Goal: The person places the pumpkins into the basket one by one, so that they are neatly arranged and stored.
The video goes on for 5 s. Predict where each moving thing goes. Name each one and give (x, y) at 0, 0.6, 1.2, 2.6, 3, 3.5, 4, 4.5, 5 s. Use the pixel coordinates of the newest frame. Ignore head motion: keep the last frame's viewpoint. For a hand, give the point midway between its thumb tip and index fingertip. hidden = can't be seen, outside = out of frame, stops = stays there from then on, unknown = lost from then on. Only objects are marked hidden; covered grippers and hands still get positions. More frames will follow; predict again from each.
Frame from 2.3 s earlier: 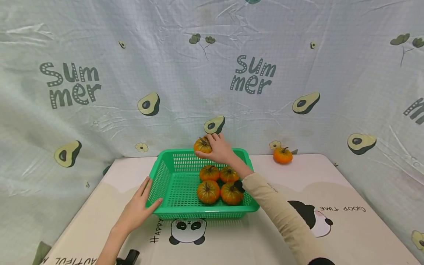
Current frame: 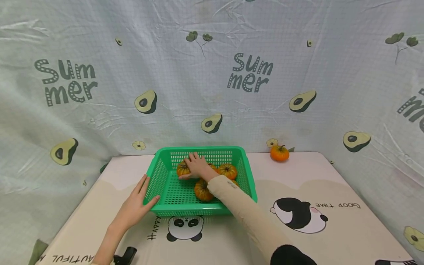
right hand: (179, 168) (179, 171) (179, 171) (179, 158) (186, 157) (209, 159) (240, 159) (265, 161) (279, 156)

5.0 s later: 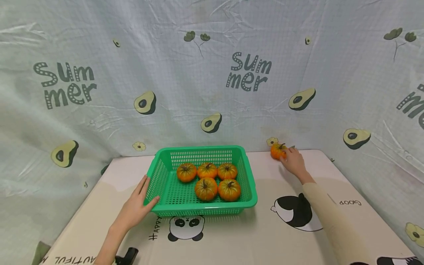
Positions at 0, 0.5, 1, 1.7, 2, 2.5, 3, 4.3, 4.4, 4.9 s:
small orange pumpkin: (279, 152) (278, 151) (278, 151) (278, 151) (277, 152) (277, 153) (274, 155) (268, 158) (268, 158) (262, 154)
right hand: (279, 154) (281, 147) (278, 149) (277, 150) (276, 152) (273, 151) (270, 153) (263, 157) (262, 156) (256, 153)

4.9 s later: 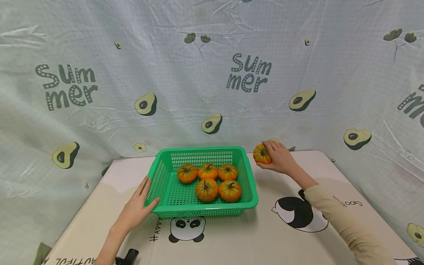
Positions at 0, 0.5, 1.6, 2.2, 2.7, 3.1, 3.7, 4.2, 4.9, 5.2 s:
small orange pumpkin: (263, 155) (250, 153) (208, 159) (187, 170) (187, 177) (187, 184) (186, 188) (184, 189) stops
right hand: (257, 154) (243, 153) (200, 160) (180, 170) (180, 177) (179, 184) (179, 188) stops

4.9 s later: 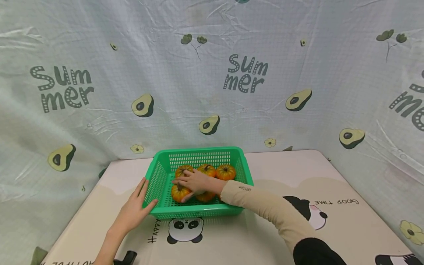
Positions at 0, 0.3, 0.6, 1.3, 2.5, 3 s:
right hand: (174, 192) (175, 192) (175, 190) (182, 183) (201, 176) (222, 174)

